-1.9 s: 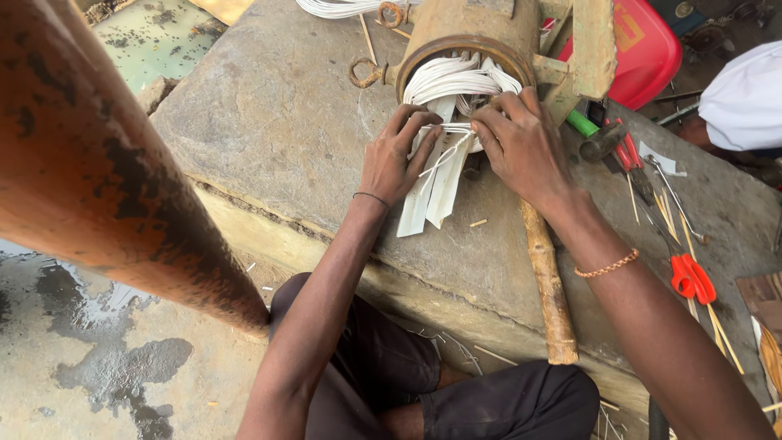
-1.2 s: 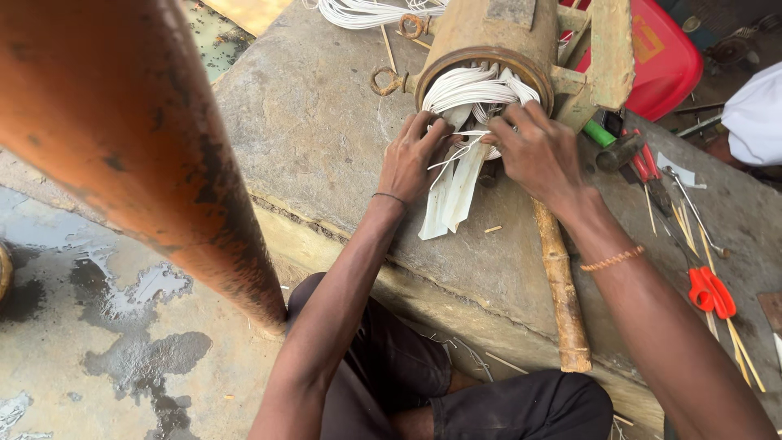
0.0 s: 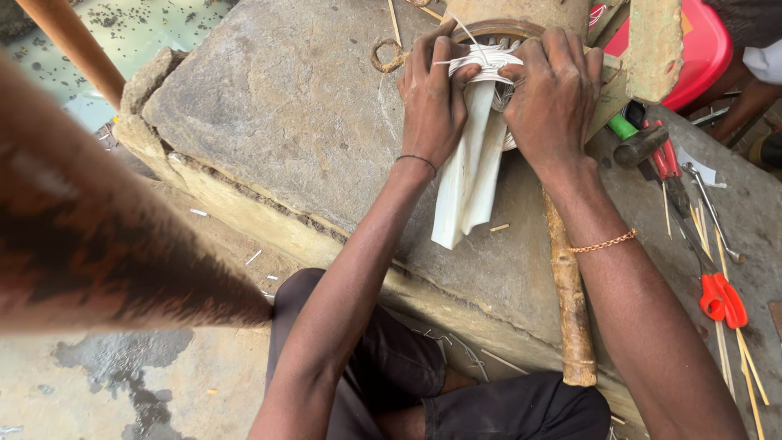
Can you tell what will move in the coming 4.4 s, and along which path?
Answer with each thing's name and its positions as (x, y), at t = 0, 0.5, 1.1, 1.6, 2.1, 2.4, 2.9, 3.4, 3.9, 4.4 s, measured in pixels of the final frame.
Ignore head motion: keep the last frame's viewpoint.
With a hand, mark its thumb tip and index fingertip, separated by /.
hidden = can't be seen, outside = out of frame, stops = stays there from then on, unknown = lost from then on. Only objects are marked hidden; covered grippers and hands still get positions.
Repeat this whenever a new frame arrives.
white wire coil winding: (489, 64) (507, 84) (507, 92) (500, 94) (484, 84) (474, 85) (468, 87) (503, 92) stops
white insulation strip: (461, 171) (461, 187) (460, 179) stops
white wire lead: (464, 49) (459, 117) stops
white wire lead: (470, 37) (465, 63) (459, 96) stops
left hand: (472, 67)/(458, 41) (501, 109)/outside (488, 85)/(490, 13) (467, 82)/(472, 25) (485, 87)/(473, 16) (483, 95)/(461, 62) (488, 89)/(447, 58) (473, 131)/(443, 80) (441, 268)/(444, 264) (443, 276)/(444, 270)
right hand: (520, 69)/(520, 68) (499, 106)/(551, 4) outside/(608, 32) (507, 5)/(521, 62) (496, 50)/(521, 28) (489, 40)/(509, 40) (490, 27)/(501, 28) (419, 393)/(415, 393) (402, 399)/(400, 394) (404, 406)/(401, 399)

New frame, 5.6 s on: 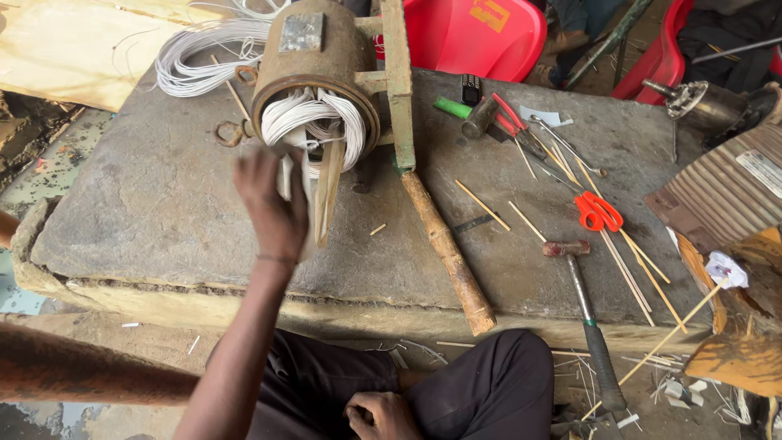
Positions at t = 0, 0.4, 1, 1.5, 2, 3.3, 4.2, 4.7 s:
white wire lead: hidden (309, 158) (293, 177) (300, 182) (306, 172) (304, 183) (308, 178) (309, 178)
white wire lead: (230, 131) (230, 131) (230, 131) (314, 161) (319, 153) (323, 149) (323, 146) (324, 138)
left hand: (297, 154)/(304, 152) (272, 187)/(289, 171) (292, 176)/(300, 180) (284, 186)/(282, 178) (299, 212)/(287, 182) (298, 197)/(305, 197) (292, 183)/(295, 178) (293, 203)/(268, 191)
right hand: (350, 413)/(351, 416) (350, 410)/(350, 411) (342, 176)/(341, 168) (302, 186)/(301, 192) (313, 183)/(309, 190) (311, 164)/(314, 158) (315, 171)/(307, 178) (324, 169)/(327, 171)

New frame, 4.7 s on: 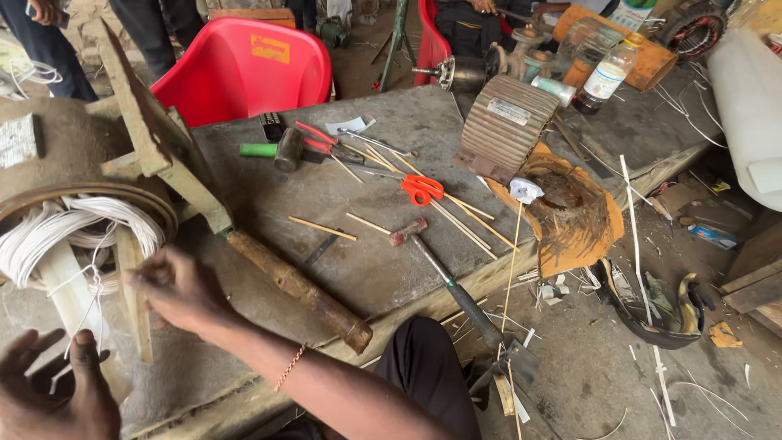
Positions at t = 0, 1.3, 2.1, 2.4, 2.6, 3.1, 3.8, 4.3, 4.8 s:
white wire lead: (88, 306) (80, 299) (88, 311) (92, 316) (74, 322) (97, 320) (85, 325) (99, 326) (116, 322)
white wire lead: (100, 251) (100, 251) (82, 265) (74, 272) (91, 264) (163, 270) (90, 307) stops
small metal blade: hidden hidden hidden hidden hidden hidden hidden (143, 310) (159, 331)
left hand: (83, 342)/(42, 344) (204, 360)/(211, 352) (204, 300)/(199, 298) (147, 362)/(145, 340) (43, 403)/(44, 379) (68, 311)/(73, 300) (49, 328)/(57, 327) (95, 333)/(97, 327) (98, 331)/(99, 324)
right hand: (122, 281)/(134, 280) (137, 285)/(132, 297) (109, 302)/(131, 296) (108, 358)/(103, 350) (137, 262)/(132, 260) (170, 280)/(175, 267) (140, 329)/(152, 339) (148, 363)/(137, 360) (180, 328)/(187, 332)

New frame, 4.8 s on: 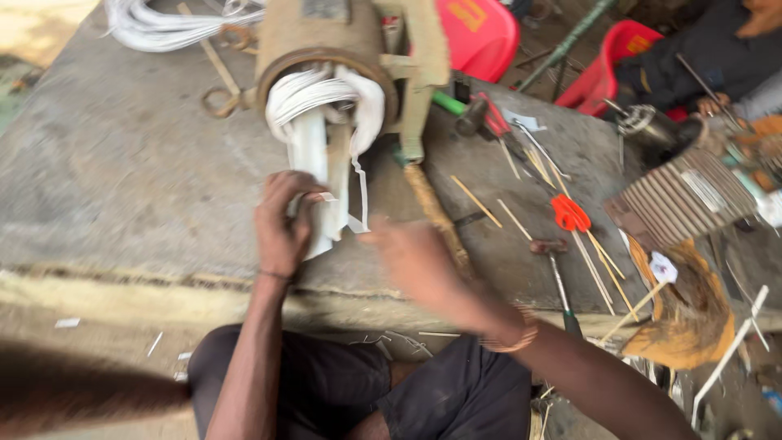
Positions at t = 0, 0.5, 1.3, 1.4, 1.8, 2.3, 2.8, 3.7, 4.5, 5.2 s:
white wire lead: (325, 198) (334, 192) (338, 203) (347, 205) (327, 193) (332, 187) (327, 191) (316, 192) (344, 197) (299, 189)
small metal blade: (357, 225) (359, 229) (359, 223) (371, 214) (344, 215) (339, 211) (430, 178) (538, 139) hidden hidden
left hand: (312, 197)/(319, 193) (328, 190)/(332, 188) (332, 205)/(333, 195) (337, 207)/(335, 201) (326, 192)/(324, 188) (337, 191)/(335, 187) (343, 197)/(342, 191) (328, 199)/(321, 196) (340, 201)/(339, 194) (288, 191)/(286, 185)
right hand: (376, 232)/(373, 237) (378, 259)/(378, 254) (375, 241)/(370, 248) (385, 213)/(384, 223) (358, 243)/(364, 240) (344, 247)/(341, 240) (349, 222)/(350, 204) (562, 113)/(540, 122) (351, 203)/(355, 190) (358, 270)/(360, 273)

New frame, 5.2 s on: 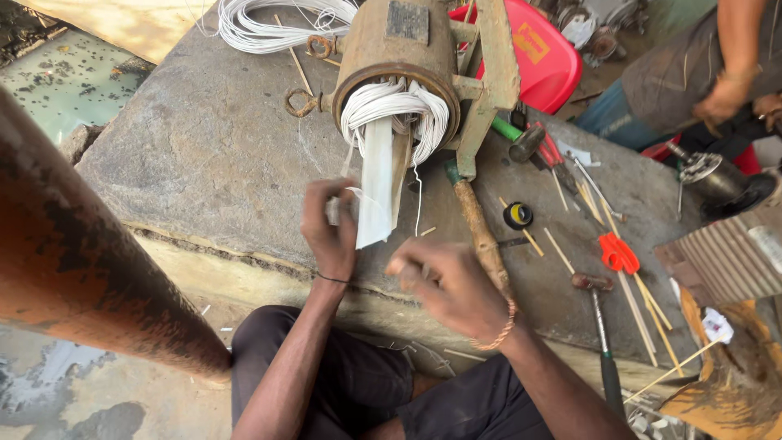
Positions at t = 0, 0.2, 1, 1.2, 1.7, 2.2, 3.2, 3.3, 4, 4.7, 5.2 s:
white wire lead: (354, 191) (333, 188) (389, 238) stops
white wire lead: (419, 198) (419, 198) (462, 171) (463, 161) (467, 165) (464, 194) (470, 189) (467, 186) (483, 166) (501, 147) (478, 187)
left hand: (346, 190)/(346, 184) (333, 194)/(325, 177) (433, 154)/(442, 146) (440, 161)/(444, 157) (442, 163)/(447, 153) (440, 158)/(451, 159) (455, 168)/(458, 167) (448, 174)/(456, 166) (458, 164)/(471, 153) (446, 166)/(466, 152) (450, 170)/(452, 157)
right hand: (402, 271)/(403, 274) (437, 191)/(451, 172) (468, 194)/(455, 210) (469, 161)/(465, 175) (486, 155)/(485, 173) (511, 173)/(503, 179) (464, 207)/(457, 215) (464, 189)/(459, 200) (479, 162)/(479, 177) (516, 136)/(509, 137) (498, 214)/(493, 223)

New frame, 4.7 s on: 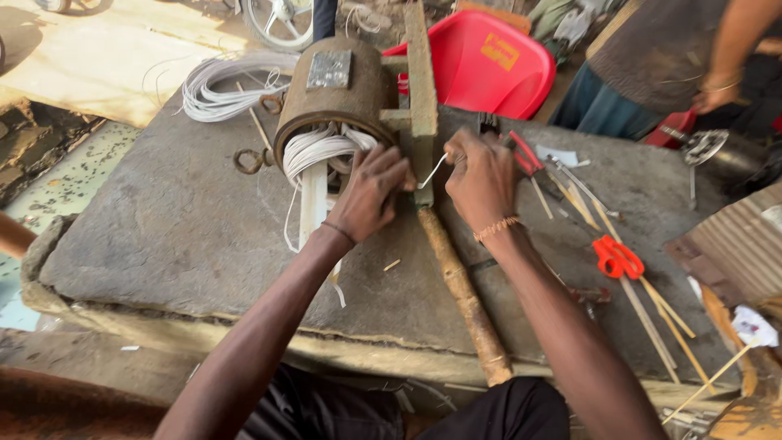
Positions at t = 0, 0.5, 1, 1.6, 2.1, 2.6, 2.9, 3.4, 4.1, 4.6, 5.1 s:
white wire lead: (433, 172) (425, 214) (427, 218) (427, 195) (423, 204) (424, 229) (421, 237) (413, 168) (422, 208) stops
left hand: (391, 198)/(405, 181) (398, 201)/(400, 188) (406, 199)/(410, 196) (413, 191)/(414, 181) (404, 197)/(412, 196) (403, 208)/(406, 207) (398, 226)/(403, 212) (394, 198)/(410, 149) (472, 417)/(486, 364) (369, 314)/(378, 301) (408, 358)/(416, 331)
right hand: (458, 156)/(451, 158) (460, 237)/(459, 247) (449, 236)/(456, 229) (438, 186)/(445, 188) (433, 202)/(423, 218) (426, 244)/(412, 259) (422, 401)/(411, 395) (381, 424)/(377, 423) outside (500, 374)/(504, 373) (537, 187)/(559, 184)

